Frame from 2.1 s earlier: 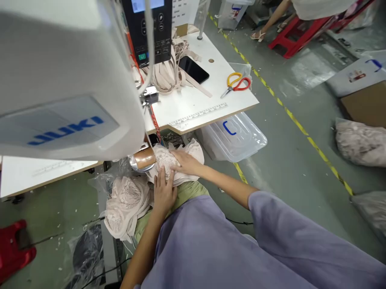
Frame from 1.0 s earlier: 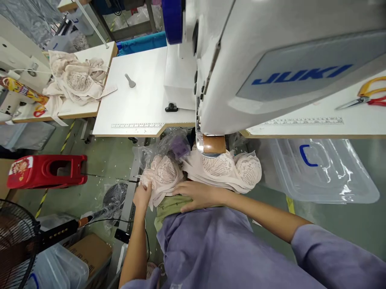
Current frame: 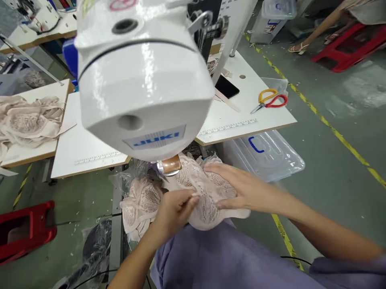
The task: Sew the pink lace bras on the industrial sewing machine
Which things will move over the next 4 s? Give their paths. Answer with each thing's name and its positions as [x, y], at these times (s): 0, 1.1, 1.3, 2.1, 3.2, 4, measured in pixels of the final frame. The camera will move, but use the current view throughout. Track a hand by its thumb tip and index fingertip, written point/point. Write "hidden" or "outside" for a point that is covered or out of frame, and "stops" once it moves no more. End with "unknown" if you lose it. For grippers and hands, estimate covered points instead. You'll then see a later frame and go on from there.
pink lace bra: [206, 197] [182, 178] [180, 178] [203, 175] [186, 173] [177, 173]
left hand: [195, 197]/[188, 210] [157, 164]/[150, 175] [156, 164]/[144, 174] [198, 201]/[198, 180] [160, 159]/[151, 165] [152, 159]/[145, 167]
right hand: [215, 208]/[207, 184] [182, 163]/[177, 162] [191, 188]/[185, 186] [217, 193]/[217, 201] [177, 154]/[182, 156] [195, 166]/[181, 161]

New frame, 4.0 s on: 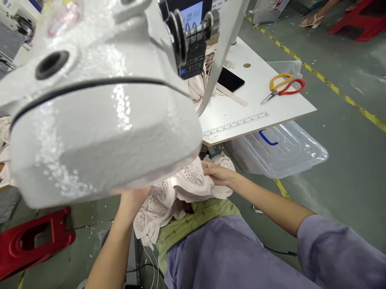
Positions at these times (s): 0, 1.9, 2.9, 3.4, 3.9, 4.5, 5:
pink lace bra: [181, 183] [181, 191] [188, 178] [206, 170] [202, 177] stops
pink lace bra: [147, 215] [147, 215] [147, 215] [147, 215] [141, 229] [138, 276] [227, 271]
red and yellow scissors: [283, 87] [283, 87] [283, 87] [284, 68] [236, 111] [229, 109] [229, 109]
left hand: [154, 170]/[147, 180] [156, 175]/[143, 191] [170, 202]/[166, 187] [199, 194]/[200, 180] [147, 216]/[146, 210] [148, 233]/[152, 239] [191, 215]/[185, 226]
right hand: [201, 173]/[186, 166] [176, 171]/[186, 170] [212, 169]/[229, 172] [259, 86]/[265, 78] [217, 126]/[220, 116] [170, 277]/[166, 256] [231, 240]/[228, 221]

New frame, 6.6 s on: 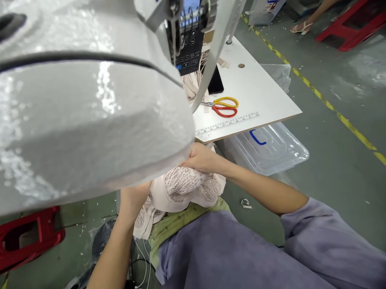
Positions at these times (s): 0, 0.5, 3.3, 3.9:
pink lace bra: [179, 185] [174, 188] [175, 180] [196, 174]
left hand: [154, 171]/[142, 186] [150, 172]/[140, 183] [146, 171]/[134, 180] [140, 180]/[136, 174]

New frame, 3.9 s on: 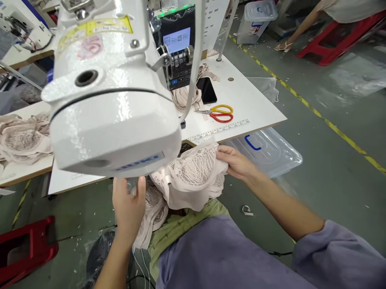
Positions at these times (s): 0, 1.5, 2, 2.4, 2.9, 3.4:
pink lace bra: [192, 173] [174, 186] [178, 183] [179, 186] [196, 179] [197, 175]
left hand: [141, 180]/[138, 175] [147, 176]/[146, 179] [176, 201]/[158, 188] [154, 202]/[148, 187] [194, 204]/[187, 188] [181, 193]/[181, 189]
right hand: [213, 155]/[210, 157] [172, 168]/[189, 169] [184, 168]/[199, 172] [206, 167]/[215, 174] [208, 170]/[203, 161] [208, 173]/[207, 171]

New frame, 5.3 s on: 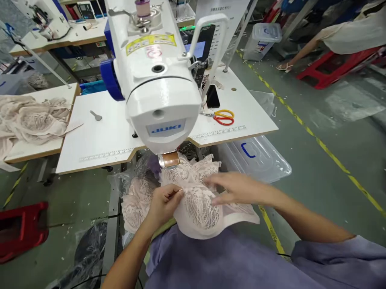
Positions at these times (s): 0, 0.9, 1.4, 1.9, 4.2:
pink lace bra: [204, 210] [180, 184] [173, 185] [179, 179] [171, 181]
right hand: [206, 201]/[200, 182] [176, 150]/[180, 156] [180, 166]/[175, 162] [196, 175]/[195, 183] [187, 151]/[175, 151]

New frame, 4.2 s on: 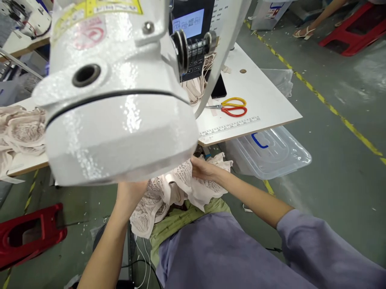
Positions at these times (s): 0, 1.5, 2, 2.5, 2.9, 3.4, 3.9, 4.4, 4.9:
pink lace bra: [175, 185] [181, 202] [174, 190] [172, 189] [177, 187] [177, 184] [202, 174] [191, 184] [197, 178]
pink lace bra: hidden hidden hidden hidden hidden [143, 210] [143, 210] [144, 211] [167, 257]
right hand: [188, 161]/[175, 158] [178, 179]/[190, 184] [168, 170]/[186, 167] unknown

